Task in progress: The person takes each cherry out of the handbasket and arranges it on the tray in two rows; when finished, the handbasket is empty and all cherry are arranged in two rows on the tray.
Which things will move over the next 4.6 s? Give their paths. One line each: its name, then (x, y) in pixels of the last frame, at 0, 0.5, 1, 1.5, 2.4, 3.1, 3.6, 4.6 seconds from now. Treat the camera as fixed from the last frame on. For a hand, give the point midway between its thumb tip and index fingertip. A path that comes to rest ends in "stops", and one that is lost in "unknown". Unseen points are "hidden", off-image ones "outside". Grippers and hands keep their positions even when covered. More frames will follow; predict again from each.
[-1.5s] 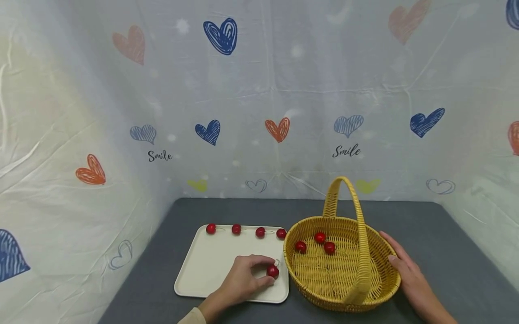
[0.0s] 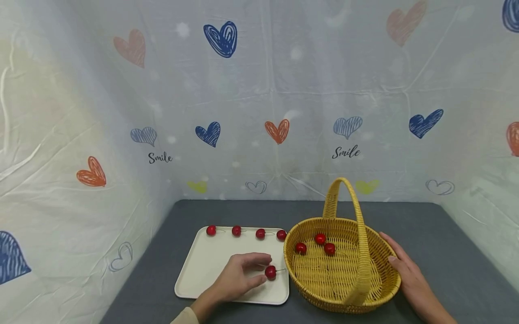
red cherry: (329, 249) (329, 249) (329, 249) (329, 249) (334, 259) (344, 277) (349, 275) (266, 265)
left hand: (268, 268) (273, 248) (314, 238) (332, 236) (332, 259) (343, 280) (349, 279) (265, 263)

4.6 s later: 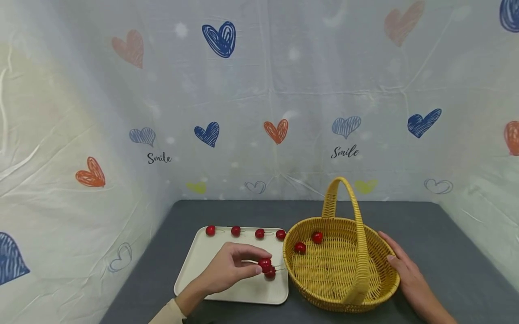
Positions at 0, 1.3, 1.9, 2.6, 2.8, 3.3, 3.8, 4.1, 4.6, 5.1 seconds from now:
red cherry: (265, 265) (249, 268) (245, 269) stops
red cherry: (317, 238) (317, 238) (317, 238) (317, 238) (317, 238) (317, 238) (319, 238) (319, 240) (318, 243) (318, 249)
left hand: (264, 262) (247, 269) (240, 268) (263, 246) (284, 241) (314, 239) (323, 241) (319, 247) (320, 248) (317, 255)

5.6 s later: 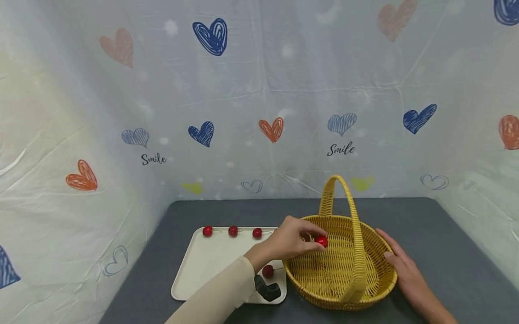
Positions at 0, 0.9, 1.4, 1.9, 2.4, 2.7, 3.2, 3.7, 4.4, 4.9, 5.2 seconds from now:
red cherry: (322, 242) (238, 259) (210, 259) (215, 264) stops
red cherry: (296, 247) (296, 247) (296, 247) (296, 247) (296, 247) (296, 247) (296, 247) (299, 246) (307, 251) (313, 255) (313, 256)
left hand: (324, 244) (240, 258) (212, 260) (216, 265) (218, 253) (240, 248) (285, 243) (302, 246) (303, 254) (309, 254) (314, 258)

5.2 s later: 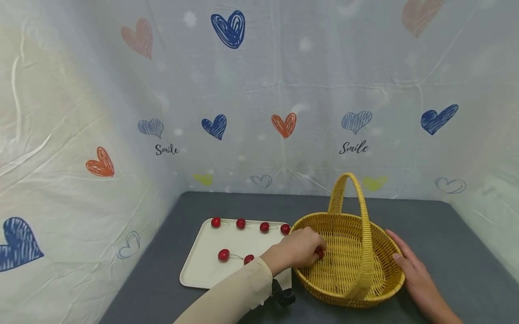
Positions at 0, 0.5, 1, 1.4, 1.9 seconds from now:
red cherry: (319, 253) (324, 238) (275, 246) (222, 246) hidden
left hand: (321, 256) (325, 241) (275, 245) (222, 246) unknown

